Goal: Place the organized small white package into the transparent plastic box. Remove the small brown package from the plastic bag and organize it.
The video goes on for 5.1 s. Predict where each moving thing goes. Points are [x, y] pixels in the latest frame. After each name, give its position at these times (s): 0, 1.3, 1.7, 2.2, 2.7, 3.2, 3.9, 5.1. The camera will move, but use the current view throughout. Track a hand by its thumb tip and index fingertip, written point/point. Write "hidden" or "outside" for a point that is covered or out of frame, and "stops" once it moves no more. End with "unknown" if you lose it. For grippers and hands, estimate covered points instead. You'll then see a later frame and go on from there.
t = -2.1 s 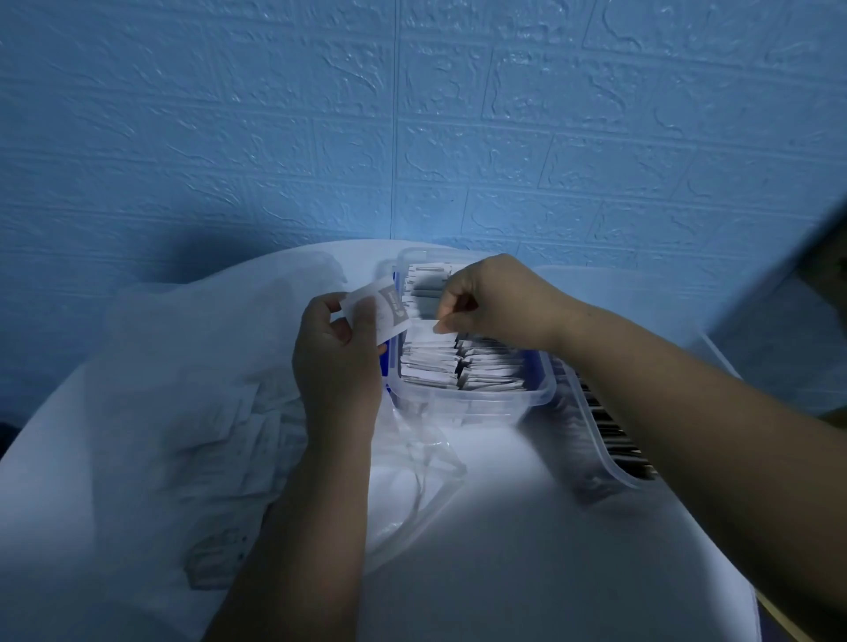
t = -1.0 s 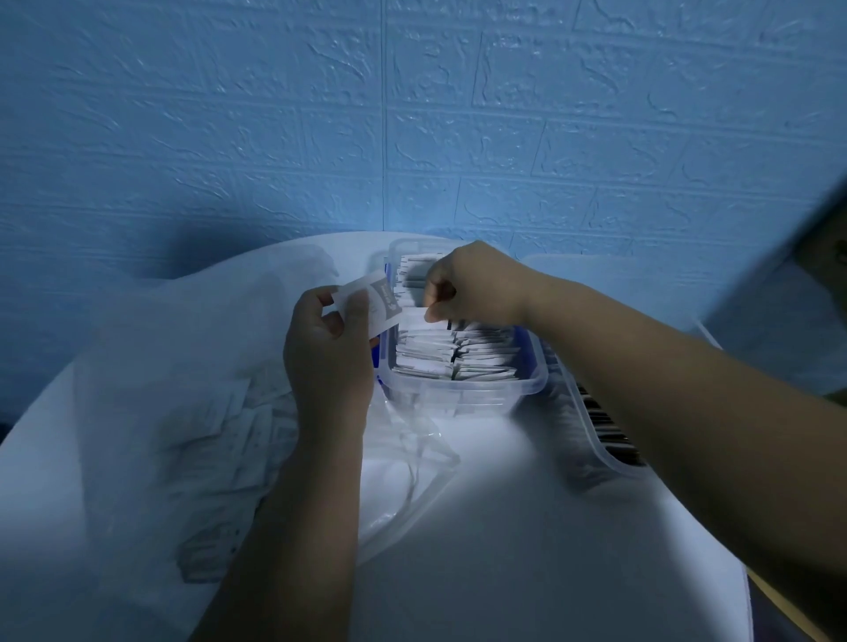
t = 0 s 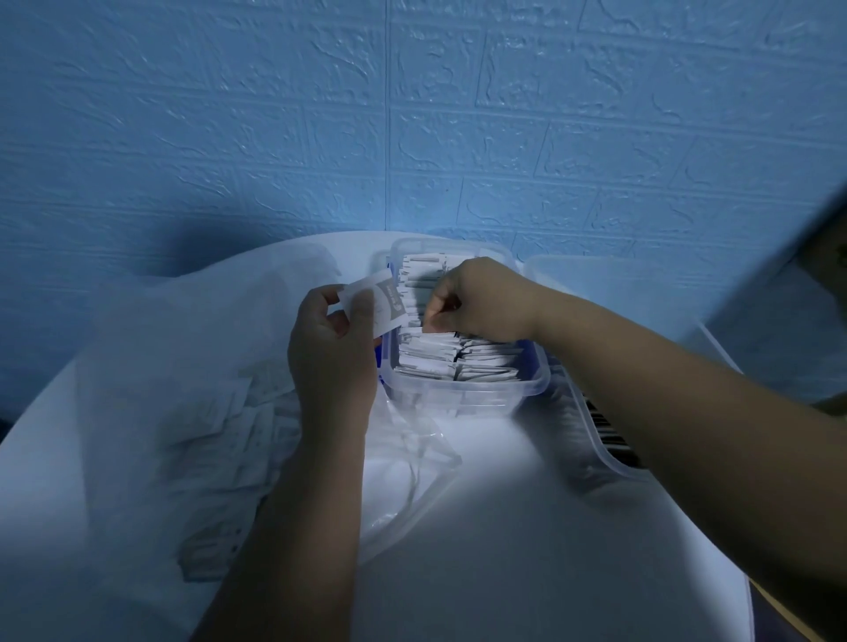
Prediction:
translucent plastic bag: [225, 424] [225, 424] [225, 424] [225, 424] [225, 424] [225, 424] [225, 424] [241, 443]
small white packet: [375, 302] [523, 279] [512, 290] [493, 301] [479, 323] [481, 327] hidden hidden
left hand: [362, 281]/[354, 290] [507, 340]/[476, 335] [498, 343]/[463, 334] [435, 346]/[420, 325] [433, 344]/[403, 315] [435, 346]/[397, 309] [146, 428]/[70, 416] [133, 382]/[162, 368]
right hand: [424, 324]/[424, 324] [535, 277]/[551, 267] [523, 286]/[533, 275] [501, 297]/[501, 288] [483, 313]/[479, 314] [497, 315]/[489, 325] [251, 397]/[305, 317] [317, 315]/[336, 286]

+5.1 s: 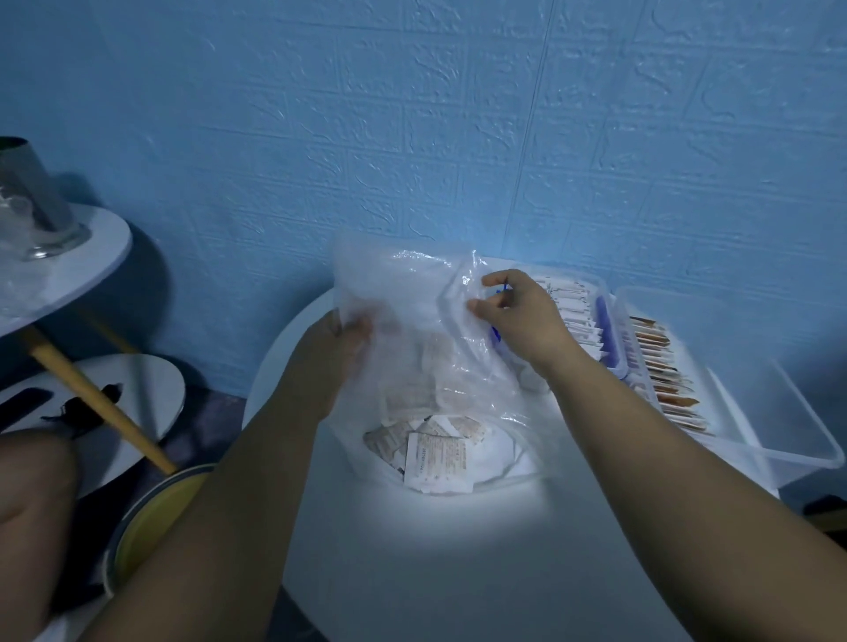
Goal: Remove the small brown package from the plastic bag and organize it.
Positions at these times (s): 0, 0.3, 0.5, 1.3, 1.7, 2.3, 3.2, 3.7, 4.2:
stack of brown and white packets: [434, 458] [434, 458] [434, 458] [401, 436] [397, 432] [382, 432] [404, 412] [368, 425] [380, 424]
left hand: [373, 315]/[383, 312] [356, 353]/[324, 335] [348, 377]/[330, 357] [364, 417]/[364, 403] [359, 418]/[356, 401] [347, 416]/[345, 397] [362, 415]/[370, 404] [363, 411]/[355, 393] [371, 417]/[355, 399]
right hand: [469, 297]/[483, 282] [458, 348]/[461, 318] [457, 433]/[444, 433] [450, 454]/[443, 430] [427, 482]/[430, 429] [409, 475]/[396, 432] [431, 411]/[435, 401] [439, 390]/[441, 388] [412, 410]/[420, 416]

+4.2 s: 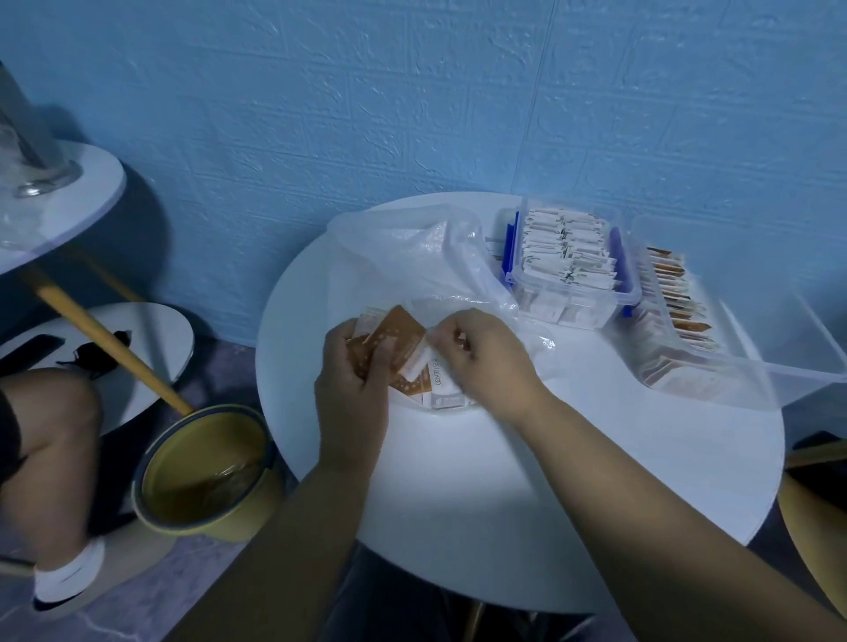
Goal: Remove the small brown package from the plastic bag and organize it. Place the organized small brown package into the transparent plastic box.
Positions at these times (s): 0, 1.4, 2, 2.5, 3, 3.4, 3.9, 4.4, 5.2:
stack of brown and white packets: [393, 344] [601, 411] [606, 419] [591, 423] [601, 424] [730, 359] [751, 342] [753, 380] [762, 394]
left hand: [385, 336]/[368, 320] [611, 434]/[610, 382] [593, 434]/[603, 387] [603, 443]/[607, 392] [596, 431]/[604, 378] [757, 380]/[737, 343] [734, 375]/[676, 313] [718, 370]/[679, 310] [634, 368]/[610, 350]
right hand: [424, 332]/[432, 339] [621, 411]/[640, 376] [676, 390]/[669, 380] [609, 401]/[604, 380] [604, 436]/[603, 406] [746, 377]/[763, 342] [773, 336]/[745, 311] [765, 361]/[745, 353] [683, 351]/[665, 343]

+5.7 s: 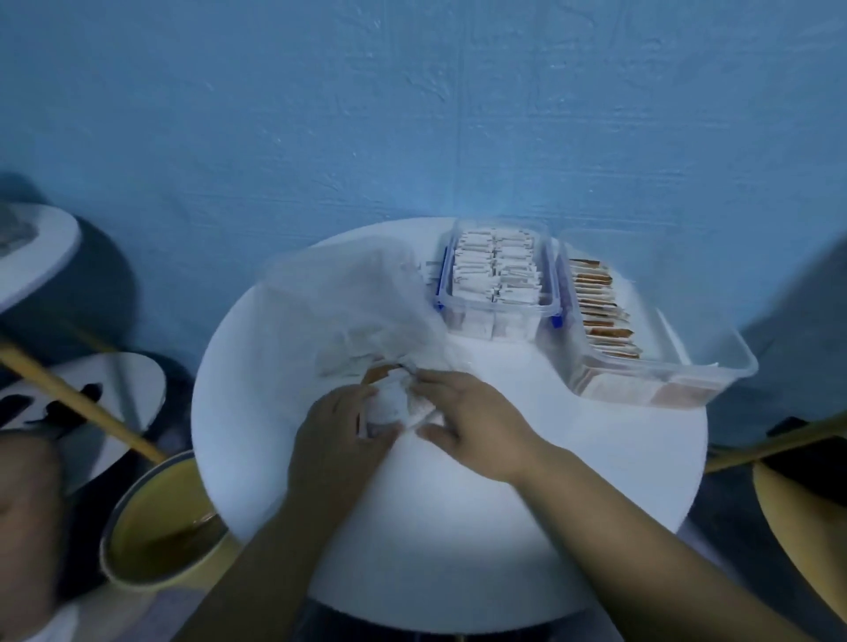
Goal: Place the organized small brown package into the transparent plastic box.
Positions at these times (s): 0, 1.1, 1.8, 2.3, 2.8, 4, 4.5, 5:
small white packet: hidden hidden hidden [371, 374] [447, 411] [533, 242] [517, 273] [517, 281]
small white packet: hidden [323, 368] [326, 362] [351, 360] [432, 414] [464, 242] [463, 253] [466, 256]
left hand: [396, 423]/[375, 398] [314, 373]/[314, 368] [310, 362]/[316, 349] [345, 354]/[354, 352] [441, 413]/[436, 396] [451, 243]/[451, 245] [448, 254]/[450, 257] [450, 256]/[451, 256]
right hand: [419, 435]/[412, 393] [434, 364]/[407, 354] [382, 368]/[386, 353] [385, 356]/[385, 362] [455, 416]/[447, 406] [545, 235]/[535, 221] [520, 264]/[522, 267] [521, 274]/[512, 276]

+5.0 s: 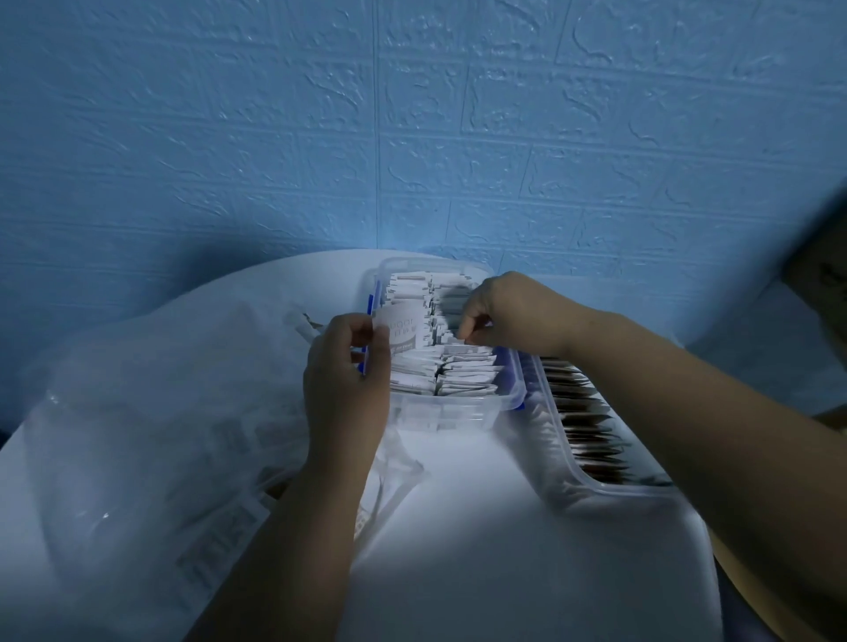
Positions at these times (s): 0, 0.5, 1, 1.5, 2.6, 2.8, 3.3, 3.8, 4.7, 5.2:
small white packet: [400, 326] [401, 326] [424, 313] [410, 331] [405, 342] [412, 339] [412, 339] [409, 342] [416, 347] hidden
left hand: [377, 326]/[378, 328] [379, 324]/[381, 327] [361, 332]/[367, 314] [369, 332]/[380, 323] [368, 333]/[376, 317] [368, 334]/[381, 319] [371, 330]/[382, 322] [369, 334]/[378, 318] [368, 315]/[363, 291] [160, 493]/[74, 473]
right hand: [470, 337]/[459, 340] [437, 314]/[422, 302] [427, 306]/[421, 301] [414, 325]/[411, 316] [406, 324]/[405, 331] [422, 325]/[423, 328] [407, 329]/[420, 332] [404, 333]/[407, 331] [414, 337]/[418, 336] [249, 505]/[262, 425]

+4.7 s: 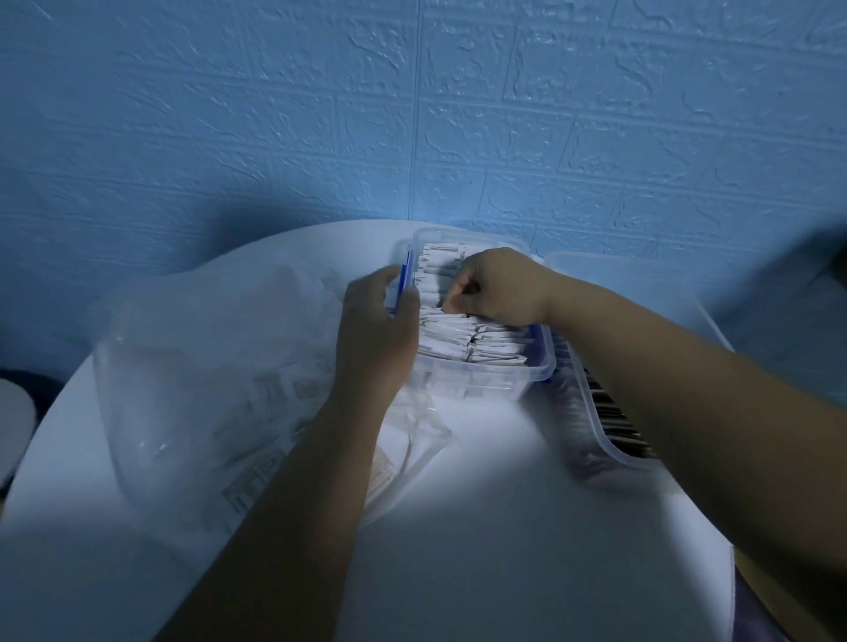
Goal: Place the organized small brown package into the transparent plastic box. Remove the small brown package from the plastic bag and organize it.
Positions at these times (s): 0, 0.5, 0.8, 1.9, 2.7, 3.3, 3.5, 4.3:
translucent plastic bag: [241, 404] [241, 404] [246, 436] [266, 441] stops
stack of brown and white packets: [262, 479] [262, 479] [262, 479] [331, 530] [294, 507] [487, 530] [548, 547] [552, 545]
left hand: [402, 280]/[398, 257] [207, 434]/[131, 410] [184, 453]/[173, 435] [322, 561]/[318, 502] [225, 508]/[237, 500] [498, 556]/[489, 519] [562, 589]/[563, 507] [514, 562]/[529, 550]
right hand: [444, 306]/[448, 306] [287, 450]/[298, 379] [305, 450]/[301, 421] [318, 569]/[316, 514] [361, 527]/[349, 489] [482, 575]/[521, 493] [535, 598]/[561, 531] [587, 526]/[581, 532]

